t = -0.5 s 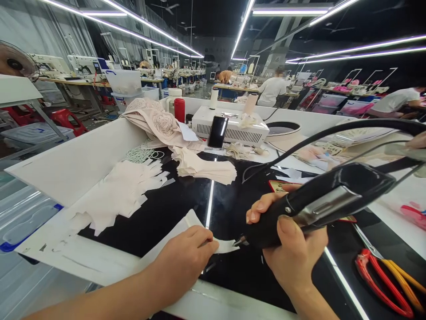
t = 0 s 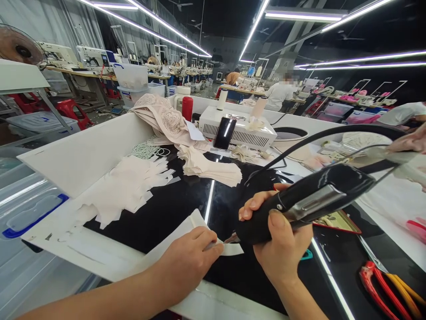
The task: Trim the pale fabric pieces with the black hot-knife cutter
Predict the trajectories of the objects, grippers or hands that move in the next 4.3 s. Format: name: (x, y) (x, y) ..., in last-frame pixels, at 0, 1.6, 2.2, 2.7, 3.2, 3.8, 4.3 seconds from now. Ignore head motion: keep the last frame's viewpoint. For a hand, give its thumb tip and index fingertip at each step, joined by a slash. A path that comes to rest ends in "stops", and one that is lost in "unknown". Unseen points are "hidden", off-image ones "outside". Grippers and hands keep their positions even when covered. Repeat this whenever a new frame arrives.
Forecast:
black hot-knife cutter: (306, 201) (356, 193) stops
pale fabric piece: (185, 232) (209, 207) (209, 164) (210, 168) (207, 166) (210, 171) (210, 171)
pale fabric piece: hidden hidden hidden hidden hidden (132, 187) (153, 196)
left hand: (204, 251)/(223, 250) (216, 169)/(217, 171) (203, 152)/(200, 148) (200, 157)/(197, 152) (149, 159)/(145, 162) (138, 166)/(135, 162) (159, 185)/(161, 190)

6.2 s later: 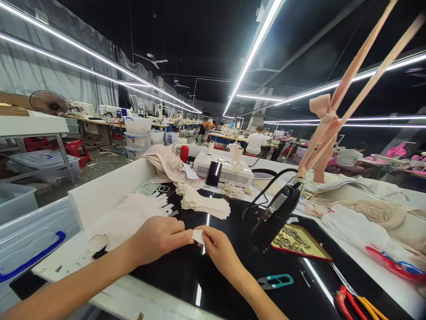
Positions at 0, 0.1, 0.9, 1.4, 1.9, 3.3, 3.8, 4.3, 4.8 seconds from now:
black hot-knife cutter: (276, 216) (276, 216) (276, 216) (283, 217) (272, 215) (269, 230) stops
pale fabric piece: (194, 237) (176, 239) (177, 238) (181, 240) (182, 244) stops
left hand: (191, 240)/(186, 243) (199, 267)/(198, 257) (196, 270)/(204, 261) (196, 274)/(206, 269) (195, 281)/(206, 275) (208, 277)/(211, 284) (212, 275)/(213, 283) (211, 268)/(213, 274) (209, 275)/(215, 282)
right hand: (198, 233)/(193, 244) (209, 231)/(199, 231) (222, 240)/(205, 231) (267, 216)/(309, 199) (250, 212)/(262, 211) (241, 233)/(256, 217) (236, 234)/(251, 219) stops

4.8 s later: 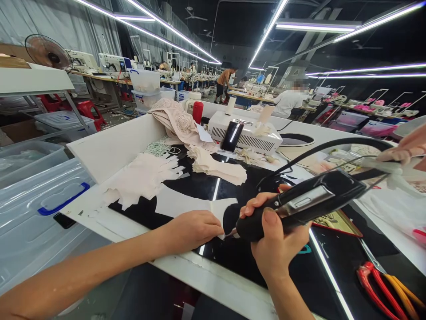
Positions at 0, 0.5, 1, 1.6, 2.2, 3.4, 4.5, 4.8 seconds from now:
black hot-knife cutter: (301, 204) (304, 203) (304, 199) (300, 198) (301, 207) (307, 191) (306, 189) (315, 194)
pale fabric piece: (192, 206) (191, 207) (191, 207) (190, 207) (192, 208) (184, 220) stops
left hand: (217, 233)/(223, 239) (219, 238)/(222, 240) (219, 238)/(222, 241) (219, 237)/(222, 241) (216, 238)/(224, 236) (228, 237)/(238, 229) stops
right hand: (261, 203)/(281, 190) (262, 202)/(282, 188) (267, 199)/(288, 187) (261, 198)/(280, 186) (259, 207)/(277, 192) (281, 188)/(295, 188) (279, 186)/(293, 186) (286, 191)/(300, 191)

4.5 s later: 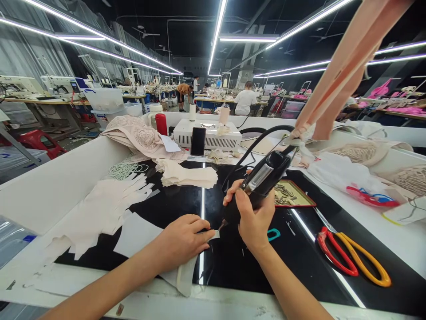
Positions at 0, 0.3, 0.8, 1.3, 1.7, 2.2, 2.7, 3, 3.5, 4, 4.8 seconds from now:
black hot-knife cutter: (260, 182) (266, 185) (265, 189) (265, 189) (251, 184) (259, 184) (262, 186) (256, 191) (262, 191) (262, 191) (272, 206)
pale fabric piece: (158, 244) (159, 244) (159, 246) (164, 246) (165, 246) (166, 246) (166, 246) (163, 246) (163, 246) (163, 246) (165, 238)
left hand: (206, 247)/(214, 235) (206, 246)/(215, 235) (204, 243)/(211, 237) (198, 242)/(204, 239) (200, 242)/(206, 241) (200, 243)/(205, 241) (199, 243)/(205, 241) (199, 244)/(206, 240) (198, 244)/(205, 239) (198, 244)/(205, 239) (177, 253)/(196, 251)
right hand: (233, 187)/(245, 183) (239, 191)/(251, 187) (236, 195)/(250, 189) (238, 194)/(253, 181) (226, 189)/(241, 176) (233, 189)/(249, 176) (234, 190)/(249, 178) (230, 197)/(244, 182) (236, 195)/(251, 181) (234, 195)/(249, 181) (235, 211)/(256, 195)

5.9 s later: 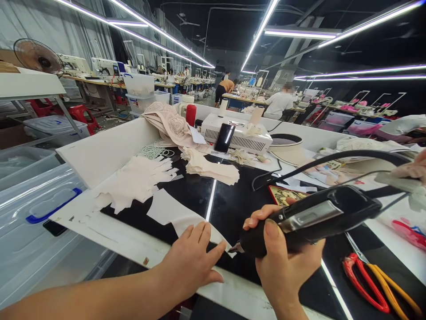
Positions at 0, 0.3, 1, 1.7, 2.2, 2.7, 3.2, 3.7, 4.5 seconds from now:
black hot-knife cutter: (311, 219) (319, 214) (288, 195) (270, 184) (274, 192) (269, 186) (264, 183) (297, 194) (303, 211)
left hand: (221, 283)/(223, 242) (223, 284)/(223, 243) (219, 286)/(223, 244) (218, 287)/(223, 246) (213, 285)/(215, 245) (212, 285)/(214, 246) (207, 260)/(211, 239) (191, 230)/(195, 233) (206, 237)/(200, 242)
right hand: (262, 216)/(289, 205) (269, 208)/(294, 198) (252, 194)/(271, 185) (242, 185)/(261, 177) (239, 192)/(261, 182) (239, 186)/(260, 178) (236, 184)/(255, 175) (260, 195)/(279, 184) (263, 210)/(280, 197)

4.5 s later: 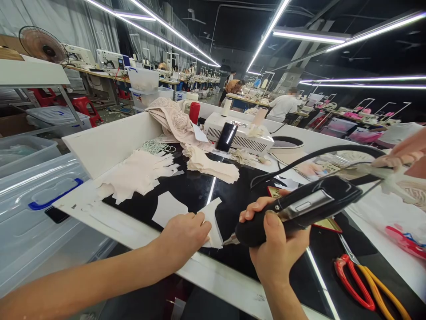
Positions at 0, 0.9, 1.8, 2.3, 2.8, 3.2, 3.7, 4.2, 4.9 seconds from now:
black hot-knife cutter: (301, 208) (301, 209) (303, 207) (294, 199) (291, 194) (288, 197) (292, 201) (294, 203) (289, 203)
pale fabric piece: (188, 220) (188, 225) (185, 221) (185, 220) (186, 219) (185, 227) (192, 234) stops
left hand: (203, 231)/(198, 236) (215, 255)/(219, 260) (213, 250)/(219, 246) (215, 251)/(219, 246) (212, 255)/(218, 247) (214, 268)/(218, 249) (200, 218)/(218, 224) (202, 217)/(213, 221) (190, 220)/(213, 234)
right hand: (262, 205)/(279, 194) (262, 207)/(280, 196) (265, 206)/(284, 194) (259, 197)/(277, 188) (257, 192)/(275, 184) (253, 195)/(271, 187) (256, 199)/(275, 190) (257, 201)/(275, 192) (251, 200)/(270, 191)

